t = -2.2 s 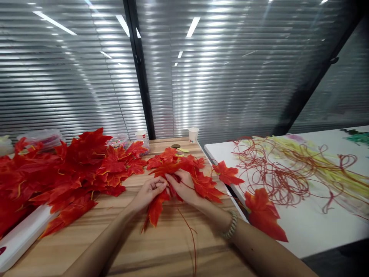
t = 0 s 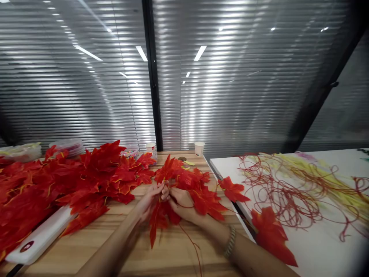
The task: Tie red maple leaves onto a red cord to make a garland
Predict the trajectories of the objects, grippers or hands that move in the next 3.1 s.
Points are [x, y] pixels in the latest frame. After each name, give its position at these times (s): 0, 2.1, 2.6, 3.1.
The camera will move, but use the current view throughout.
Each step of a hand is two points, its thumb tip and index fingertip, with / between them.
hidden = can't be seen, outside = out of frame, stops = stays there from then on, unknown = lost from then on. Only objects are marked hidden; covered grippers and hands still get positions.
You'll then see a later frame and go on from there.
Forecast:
red cord garland with maple leaves: [197, 191] [205, 195] stops
left hand: [166, 187]/[162, 192] [163, 185]/[165, 183] stops
right hand: [169, 197]/[165, 200] [182, 189]/[178, 174] [181, 193]/[174, 179] [178, 197]/[168, 182]

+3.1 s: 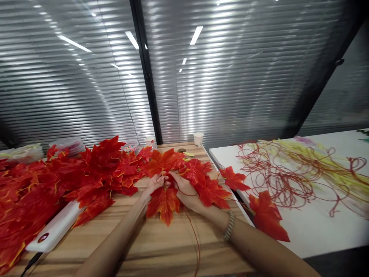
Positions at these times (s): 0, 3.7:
right hand: [178, 187]/[168, 173] [183, 177]/[180, 173]

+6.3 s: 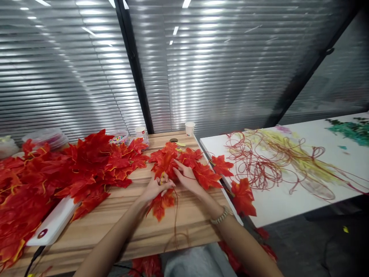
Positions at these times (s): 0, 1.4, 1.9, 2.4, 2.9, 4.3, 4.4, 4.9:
orange-red maple leaf pair: [163, 182] hidden [154, 171] [159, 175] [161, 177] stops
red cord garland with maple leaves: [195, 167] [188, 172] [191, 171] stops

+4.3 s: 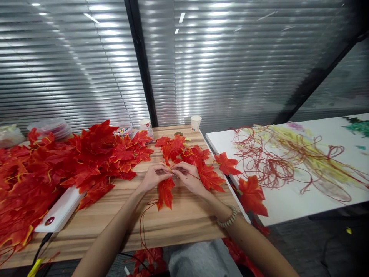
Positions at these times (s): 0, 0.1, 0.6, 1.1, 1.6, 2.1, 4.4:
orange-red maple leaf pair: [167, 174] [167, 174] [168, 172] [166, 170] [159, 184] [159, 184] [153, 224]
red cord garland with maple leaves: [199, 165] [200, 165] [199, 165] [200, 164] [194, 165] [194, 169] [188, 177]
left hand: [173, 176]/[171, 174] [173, 176]/[171, 174] [173, 175]/[170, 173] [172, 173]/[170, 171] [138, 200]/[139, 195] [140, 226]/[141, 210] [117, 220]/[122, 215]
right hand: [174, 170]/[171, 170] [174, 170]/[171, 170] [173, 171]/[172, 168] [173, 171]/[171, 170] [172, 175]/[170, 172] [184, 249]/[176, 221] unknown

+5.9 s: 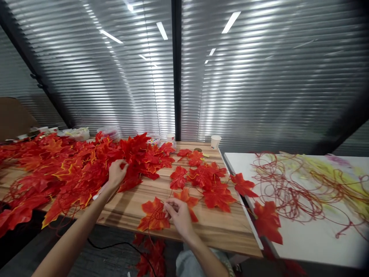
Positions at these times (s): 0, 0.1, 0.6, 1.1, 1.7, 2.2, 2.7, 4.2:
orange-red maple leaf pair: [168, 210] [167, 209] [166, 210] [170, 223] [183, 237] [189, 257] outside outside
red cord garland with maple leaves: [205, 179] [205, 178] [206, 179] [207, 183] [211, 188] [216, 202] [223, 220] [241, 244]
red maple leaf pair: hidden hidden [139, 176] [134, 190] [138, 213] [128, 265] outside outside
left hand: [128, 163]/[127, 164] [123, 151]/[121, 152] [137, 168]/[138, 167] [131, 185]/[137, 173] [137, 209]/[139, 188] [148, 249]/[142, 224] [141, 269]/[136, 253] outside
right hand: [164, 202]/[163, 204] [164, 201]/[164, 203] [169, 200]/[169, 195] [162, 212]/[157, 207] [167, 227]/[164, 223] [169, 253]/[166, 245] outside/[171, 267] outside

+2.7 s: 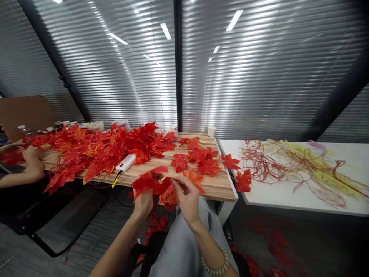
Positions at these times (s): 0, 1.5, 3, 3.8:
orange-red maple leaf pair: [181, 189] [210, 202] [205, 192] [187, 182]
red cord garland with maple leaves: [201, 157] [208, 165] [201, 160] [200, 151]
red maple leaf pair: [152, 182] [170, 193] [172, 182] [181, 166]
left hand: [157, 177]/[153, 175] [171, 186]/[168, 187] [172, 178]/[169, 181] [178, 157]/[177, 162]
right hand: [175, 182]/[172, 179] [181, 195]/[175, 194] [178, 185]/[174, 184] [185, 165]/[182, 157]

